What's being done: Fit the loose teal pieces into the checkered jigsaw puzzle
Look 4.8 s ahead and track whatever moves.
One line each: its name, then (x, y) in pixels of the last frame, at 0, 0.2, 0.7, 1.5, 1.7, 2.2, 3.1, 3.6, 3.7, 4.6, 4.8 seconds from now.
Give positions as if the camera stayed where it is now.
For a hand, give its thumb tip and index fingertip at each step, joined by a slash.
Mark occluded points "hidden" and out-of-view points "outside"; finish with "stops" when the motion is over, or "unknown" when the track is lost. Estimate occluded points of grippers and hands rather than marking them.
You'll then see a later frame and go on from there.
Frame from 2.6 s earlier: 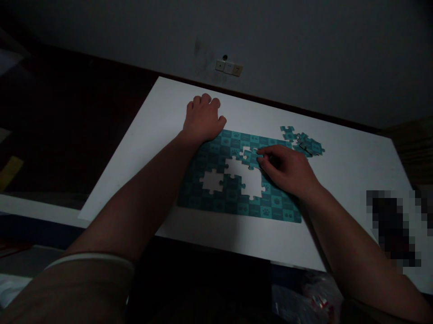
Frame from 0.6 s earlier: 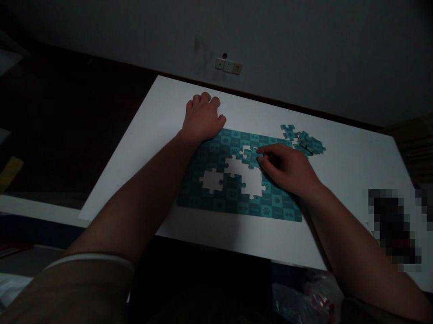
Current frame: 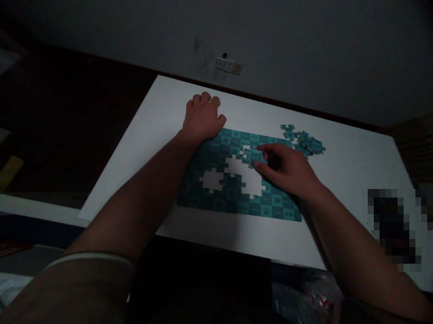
teal jigsaw piece: (252, 157) (253, 157) (255, 157) (257, 164) (253, 175) (251, 184) stops
teal jigsaw piece: hidden hidden hidden hidden hidden hidden hidden (314, 146) (314, 147) (256, 169) (259, 166)
right hand: (254, 163)/(253, 153) (254, 164)/(253, 153) (255, 163)/(253, 151) (252, 172)/(263, 167) (249, 186)/(263, 181) (248, 188)/(256, 181) (264, 167)/(266, 168) (303, 149)/(307, 145) (303, 150)/(309, 145) (248, 179)/(243, 165) (250, 170)/(248, 158)

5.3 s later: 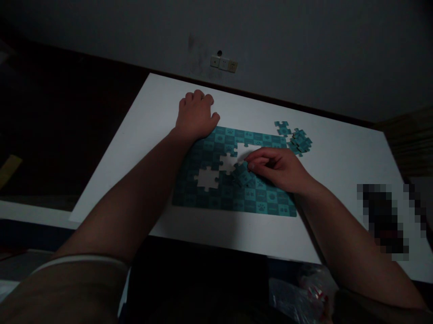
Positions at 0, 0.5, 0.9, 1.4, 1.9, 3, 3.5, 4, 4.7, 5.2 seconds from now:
left hand: (222, 111)/(214, 101) (221, 111)/(216, 101) (224, 111)/(216, 101) (223, 117)/(217, 100) (224, 110)/(216, 101) (214, 116)/(216, 105) (217, 116)/(218, 102) (226, 119)/(218, 101) (219, 118)/(220, 103) (227, 126)/(222, 105)

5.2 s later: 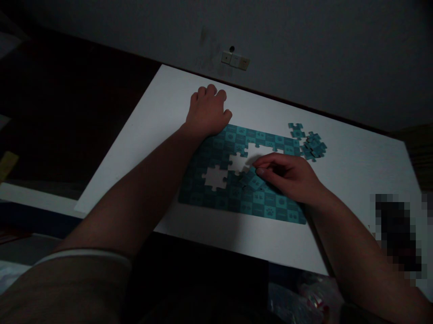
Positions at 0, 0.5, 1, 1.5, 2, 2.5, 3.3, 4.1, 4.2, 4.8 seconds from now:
left hand: (238, 125)/(233, 102) (233, 113)/(232, 99) (234, 116)/(234, 97) (235, 116)/(234, 98) (234, 120)/(235, 98) (231, 116)/(234, 98) (231, 120)/(236, 98) (232, 116)/(235, 100) (231, 113)/(233, 101) (233, 118)/(238, 97)

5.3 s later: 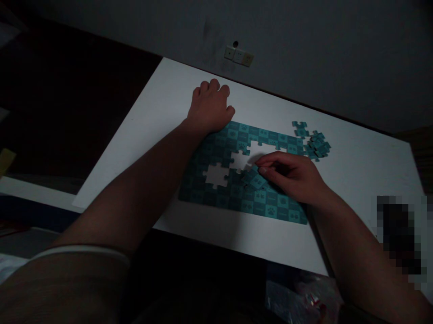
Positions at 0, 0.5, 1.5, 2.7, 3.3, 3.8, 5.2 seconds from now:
teal jigsaw piece: (254, 176) (255, 177) (255, 177) (255, 177) (255, 177) (295, 155) (273, 163)
left hand: (235, 111)/(237, 96) (235, 115)/(240, 94) (237, 114)/(241, 94) (236, 113)/(241, 96) (234, 110)/(237, 97) (238, 117)/(242, 92) (243, 126)/(238, 95)
right hand: (254, 169)/(254, 169) (253, 170)/(254, 169) (252, 172)/(255, 169) (253, 170)/(254, 168) (253, 170)/(254, 169) (293, 144)/(295, 141) (271, 161)/(274, 154)

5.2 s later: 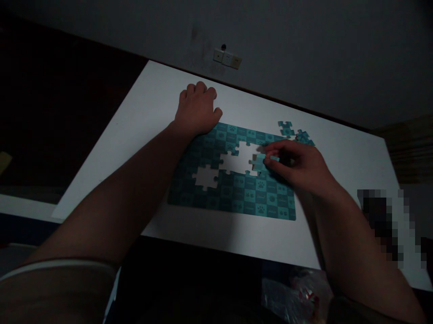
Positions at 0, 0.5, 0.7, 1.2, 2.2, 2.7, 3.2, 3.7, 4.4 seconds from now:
teal jigsaw piece: (262, 163) (281, 140) (281, 140) (278, 142) (265, 156) (265, 156) hidden hidden hidden
teal jigsaw piece: hidden hidden hidden hidden (306, 140) (316, 139) (255, 156) (255, 159) (262, 158)
left hand: (231, 127)/(226, 97) (226, 111)/(223, 96) (224, 110)/(221, 97) (223, 110)/(219, 97) (230, 108)/(216, 92) (220, 110)/(215, 96) stops
right hand: (259, 161)/(262, 154) (287, 139)/(288, 134) (288, 140)/(288, 134) (286, 141)/(284, 135) (301, 144)/(301, 137) (306, 138)/(310, 138) (260, 155)/(259, 147) (257, 156)/(255, 149) (267, 155)/(264, 150)

